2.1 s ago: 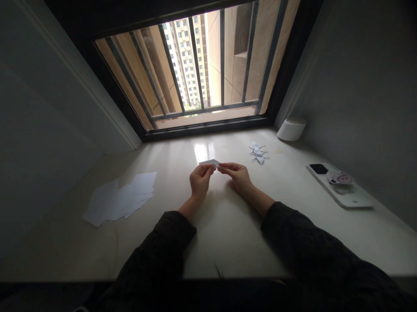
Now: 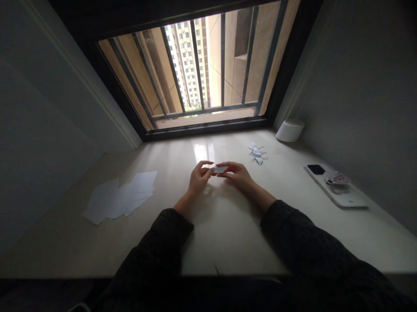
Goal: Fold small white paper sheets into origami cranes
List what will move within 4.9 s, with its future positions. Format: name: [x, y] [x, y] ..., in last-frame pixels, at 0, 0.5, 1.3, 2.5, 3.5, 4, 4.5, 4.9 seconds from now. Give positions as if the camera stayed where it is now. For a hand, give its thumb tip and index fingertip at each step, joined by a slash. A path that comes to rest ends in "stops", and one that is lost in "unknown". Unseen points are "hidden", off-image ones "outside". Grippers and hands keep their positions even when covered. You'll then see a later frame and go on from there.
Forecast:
right hand: [218, 175]/[217, 167] [219, 172]/[218, 165] [220, 168]/[217, 166] stops

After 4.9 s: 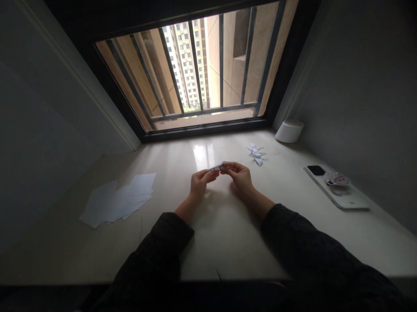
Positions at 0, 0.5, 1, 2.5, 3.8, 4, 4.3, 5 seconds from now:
right hand: [222, 168]/[223, 165] [224, 167]/[225, 164] [223, 166]/[227, 163] [223, 166]/[223, 162] [216, 177]/[214, 171] [215, 177]/[217, 170] [218, 172]/[219, 170] [219, 171]/[217, 167]

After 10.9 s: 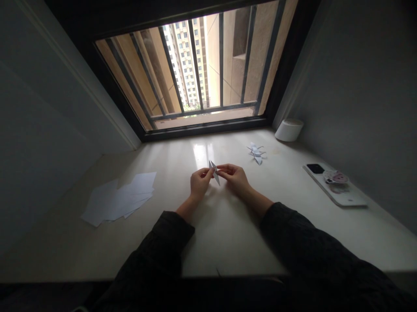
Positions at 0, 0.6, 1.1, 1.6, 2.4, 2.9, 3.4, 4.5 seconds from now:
right hand: [217, 172]/[216, 168] [217, 173]/[214, 166] [217, 176]/[214, 166] [216, 177]/[214, 171] [216, 178]/[214, 176] [218, 174]/[218, 178] [216, 178]/[215, 176] [216, 175]/[213, 175]

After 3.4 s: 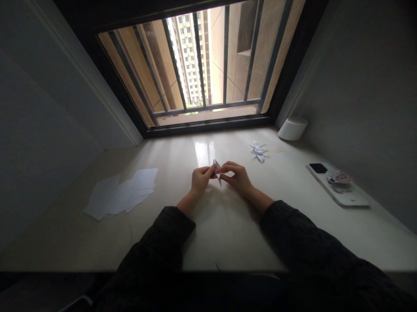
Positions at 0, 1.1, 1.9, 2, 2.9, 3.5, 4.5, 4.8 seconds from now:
right hand: [217, 175]/[216, 173] [217, 172]/[215, 172] [220, 167]/[221, 166] [220, 167]/[221, 166] [218, 170]/[219, 167] [217, 173]/[215, 169] [217, 175]/[216, 172] [216, 176]/[217, 174]

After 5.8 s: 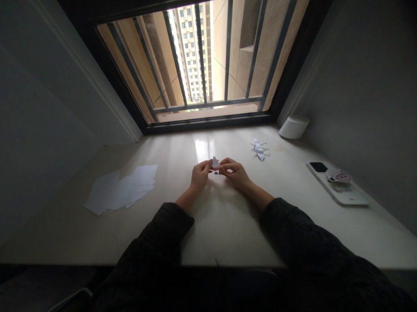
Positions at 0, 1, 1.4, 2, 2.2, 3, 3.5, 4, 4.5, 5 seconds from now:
left hand: [213, 160]/[217, 166] [215, 162]/[219, 162] [215, 161]/[218, 164] [215, 162]/[216, 161] [213, 160]/[215, 161] [213, 160]/[215, 161] [213, 160]/[215, 159] [222, 167]/[218, 158] [219, 166]/[217, 158] [217, 166]/[219, 161]
right hand: [216, 172]/[214, 168] [220, 165]/[220, 163] [219, 166]/[221, 162] [220, 165]/[220, 160] [222, 165]/[220, 160] [219, 166]/[218, 163] [219, 167]/[219, 163] [224, 161]/[223, 162] [221, 163]/[220, 162] [220, 166]/[223, 158]

